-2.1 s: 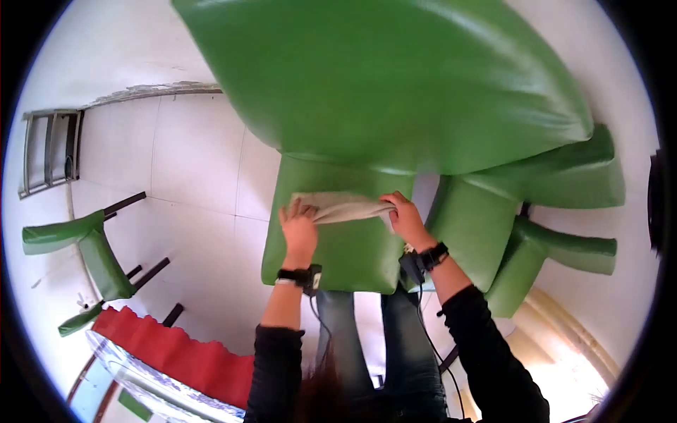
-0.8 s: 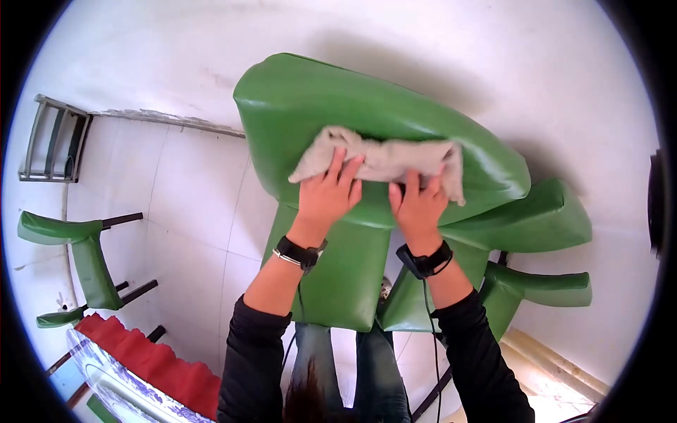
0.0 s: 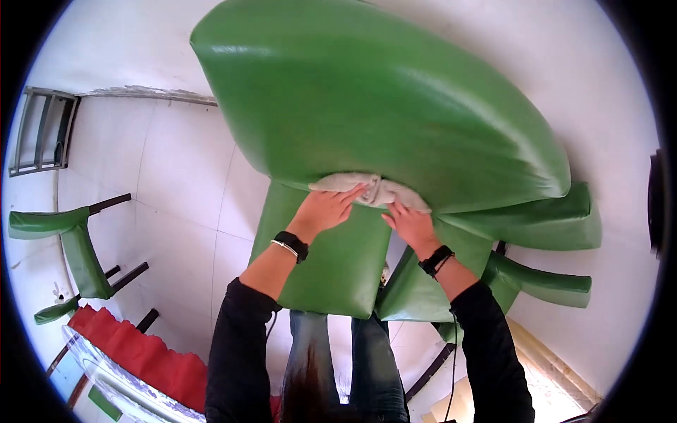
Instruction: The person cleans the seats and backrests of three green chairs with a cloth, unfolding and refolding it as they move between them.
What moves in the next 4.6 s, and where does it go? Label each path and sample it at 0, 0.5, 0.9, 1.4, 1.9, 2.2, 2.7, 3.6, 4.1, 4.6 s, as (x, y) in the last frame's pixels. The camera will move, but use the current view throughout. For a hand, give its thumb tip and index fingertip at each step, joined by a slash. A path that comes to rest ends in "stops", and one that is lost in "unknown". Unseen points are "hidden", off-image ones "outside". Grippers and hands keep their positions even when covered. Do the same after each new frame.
beige cleaning cloth: (371, 189) (360, 124) (342, 192) (292, 151) (320, 220) (319, 245) (312, 294) (329, 227) (294, 202) (340, 213)
left hand: (346, 205)/(359, 186) (317, 156)/(324, 124) (311, 211)/(320, 190) (269, 175)/(254, 145) (308, 287)/(304, 261) (314, 268)/(312, 253) (279, 282)/(284, 275) (330, 251)/(336, 232) (286, 215)/(282, 193) (348, 230)/(348, 207)
right hand: (388, 213)/(393, 198) (394, 163)/(409, 146) (375, 216)/(371, 201) (335, 194)/(321, 171) (342, 274)/(353, 256) (346, 291)/(351, 283) (357, 317)/(357, 307) (346, 253)/(348, 235) (296, 219)/(294, 197) (356, 231)/(362, 209)

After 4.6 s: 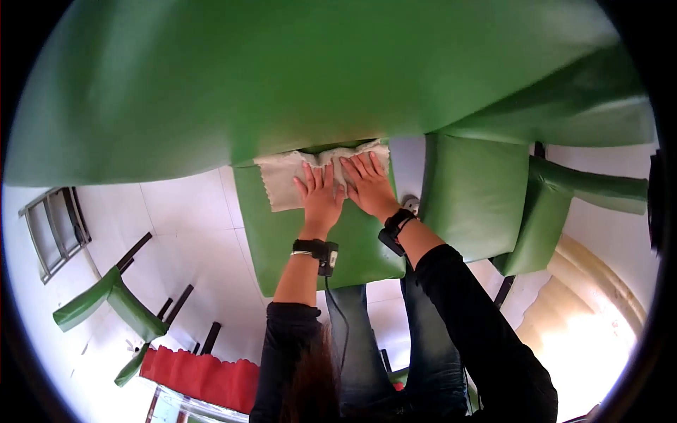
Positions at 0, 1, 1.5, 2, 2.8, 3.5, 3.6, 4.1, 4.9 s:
beige cleaning cloth: (319, 173) (341, 171) (362, 261) (292, 210) (257, 197) (305, 207) (266, 187) (331, 157) (326, 236)
left hand: (339, 189)/(328, 163) (371, 190)/(369, 170) (366, 290)/(372, 275) unknown
right hand: (347, 187)/(343, 160) (368, 181)/(388, 150) (380, 278)/(390, 258) (317, 223)/(304, 200) (264, 215)/(255, 197) (341, 231)/(328, 211) (304, 210)/(287, 190) (374, 173)/(362, 151) (343, 219)/(338, 241)

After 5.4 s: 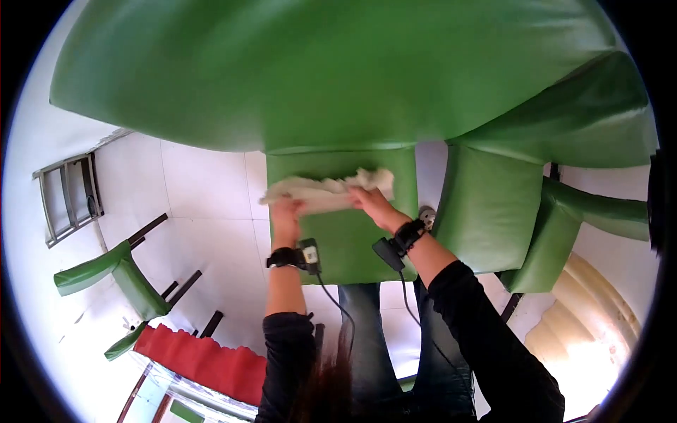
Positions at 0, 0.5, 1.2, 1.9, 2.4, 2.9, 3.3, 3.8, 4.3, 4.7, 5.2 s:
beige cleaning cloth: (329, 192) (340, 147) (318, 160) (335, 251) (313, 165) (369, 152) (414, 203) (332, 210) (341, 188) (375, 191) (336, 182)
left hand: (285, 197)/(290, 194) (303, 154)/(306, 147) (285, 167)/(285, 163) (307, 256)/(310, 252) (280, 166)/(285, 163) (336, 153)/(342, 149) (405, 209)/(410, 205) (314, 231)/(305, 215) (335, 211)/(333, 189) (377, 222)/(373, 200) (340, 206)/(329, 184)
right hand: (351, 186)/(342, 193) (366, 142)/(364, 142) (342, 150)/(339, 157) (360, 243)/(354, 243) unknown

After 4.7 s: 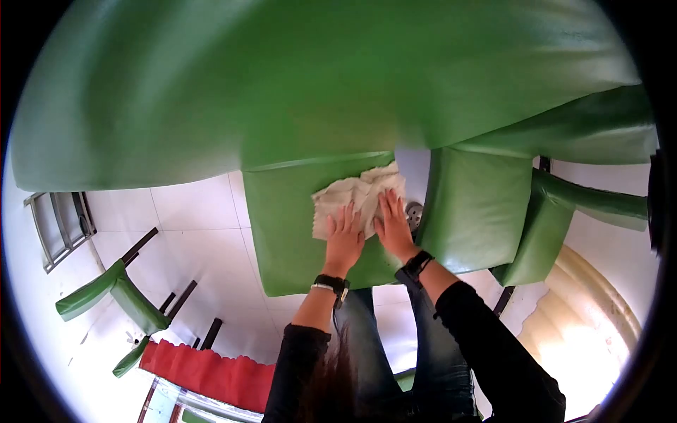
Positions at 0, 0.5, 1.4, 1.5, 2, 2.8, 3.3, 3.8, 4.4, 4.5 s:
beige cleaning cloth: (358, 201) (317, 194) (340, 259) (347, 226) (370, 253) (367, 245) (334, 229) (268, 210) (284, 280) (277, 270)
left hand: (361, 231)/(356, 210) (322, 218)/(310, 197) (342, 287)/(334, 268) (350, 260)/(343, 238) (368, 285)/(370, 263) (370, 273)/(376, 253) (333, 255)/(326, 234) (276, 239)/(257, 224) (283, 295)/(277, 282) (280, 287)/(270, 274)
right hand: (376, 220)/(380, 195) (334, 207)/(331, 175) (355, 278)/(351, 259) (362, 247)/(364, 221) (385, 271)/(402, 248) (380, 256)/(405, 238) (351, 251)/(351, 231) (272, 224)/(260, 207) (291, 302)/(278, 288) (291, 292)/(278, 277)

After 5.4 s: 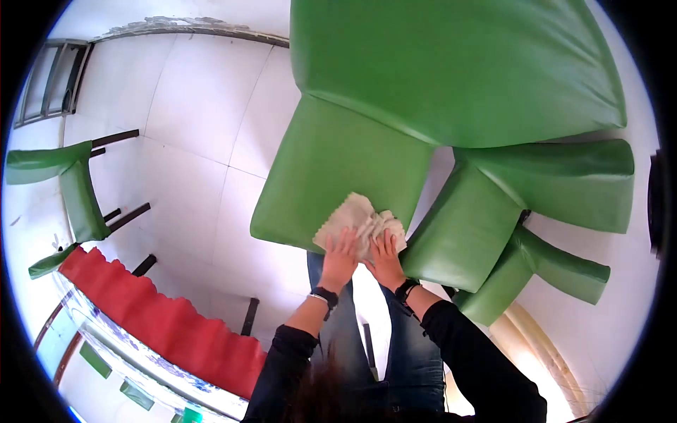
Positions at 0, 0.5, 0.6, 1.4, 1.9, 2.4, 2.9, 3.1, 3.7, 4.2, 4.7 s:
beige cleaning cloth: (360, 227) (318, 130) (333, 123) (337, 143) (353, 231) (396, 153) (372, 247) (378, 235) (379, 233) (381, 249) (451, 240)
left hand: (356, 257)/(356, 237) (317, 157)/(312, 133) (332, 154)/(328, 129) (331, 183)/(330, 161) (344, 262)/(349, 238) (378, 183)/(385, 156) (351, 276)/(362, 253) (356, 270)/(369, 249) (371, 267)/(388, 248) (366, 256)/(378, 248) (431, 264)/(438, 245)
right hand: (364, 260)/(371, 237) (320, 169)/(325, 144) (340, 158)/(347, 134) (342, 172)/(348, 150) (354, 262)/(360, 243) (396, 175)/(408, 156) (370, 268)/(387, 251) (378, 255)/(393, 239) (381, 252)/(387, 245) (395, 269)/(396, 266) (463, 270)/(474, 259)

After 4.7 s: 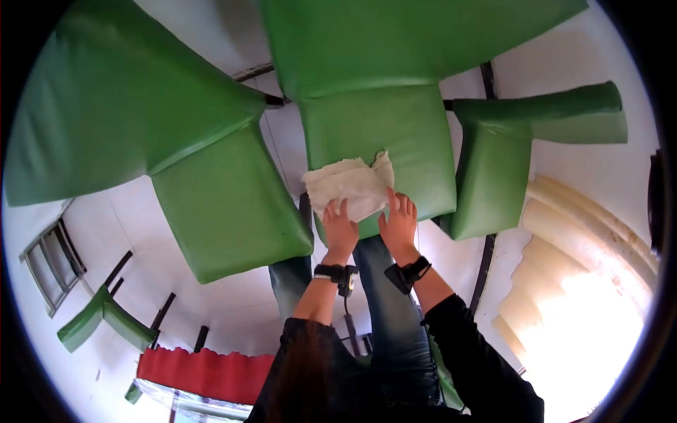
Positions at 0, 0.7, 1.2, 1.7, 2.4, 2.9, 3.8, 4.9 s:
beige cleaning cloth: (350, 188) (337, 145) (320, 125) (324, 156) (332, 211) (331, 140) (373, 223) (414, 223)
right hand: (384, 212)/(389, 192) (368, 163)/(368, 149) (350, 149)/(331, 129) (345, 174)/(331, 154) (357, 231)/(344, 206) (340, 149)/(323, 127) (395, 223)/(390, 211) (431, 219)/(430, 201)

